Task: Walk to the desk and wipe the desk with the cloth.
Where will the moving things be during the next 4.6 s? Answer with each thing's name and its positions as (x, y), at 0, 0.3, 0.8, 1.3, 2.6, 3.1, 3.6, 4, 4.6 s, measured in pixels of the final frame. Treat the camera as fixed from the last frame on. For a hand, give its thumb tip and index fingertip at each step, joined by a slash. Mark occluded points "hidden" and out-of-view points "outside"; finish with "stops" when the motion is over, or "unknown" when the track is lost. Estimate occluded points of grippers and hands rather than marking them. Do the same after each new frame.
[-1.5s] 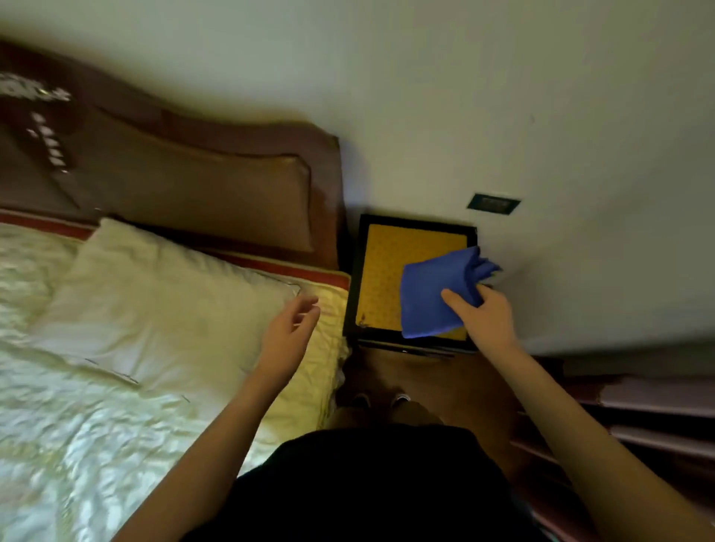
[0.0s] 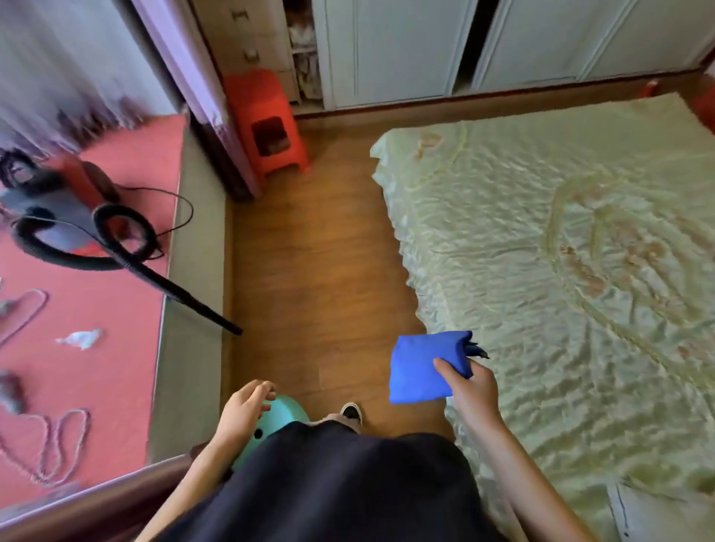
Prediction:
blue cloth: (430, 365) (438, 295) (414, 159) (362, 65) outside outside outside outside outside
left hand: (267, 386)/(279, 394) (267, 288)/(278, 294) (275, 190)/(285, 194) (254, 111)/(261, 117) outside outside outside outside outside
right hand: (438, 362)/(441, 375) (444, 289)/(446, 298) (415, 154)/(419, 158) (367, 60)/(368, 66) outside outside outside outside outside

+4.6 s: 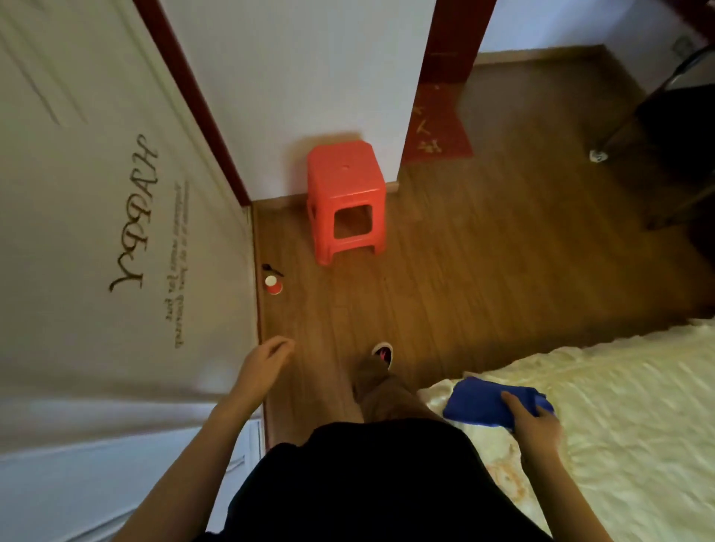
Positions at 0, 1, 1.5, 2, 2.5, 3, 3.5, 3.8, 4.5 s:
blue cloth: (492, 402) (512, 156) (575, 139) (636, 68) (697, 46) outside outside outside outside
left hand: (291, 345)/(299, 347) (398, 102)/(403, 104) (487, 71)/(488, 75) (521, 41)/(522, 49) outside outside outside outside outside
right hand: (507, 393)/(513, 403) (521, 150)/(523, 159) (587, 139)/(586, 139) (646, 62)/(645, 72) (707, 39)/(705, 50) outside outside outside outside

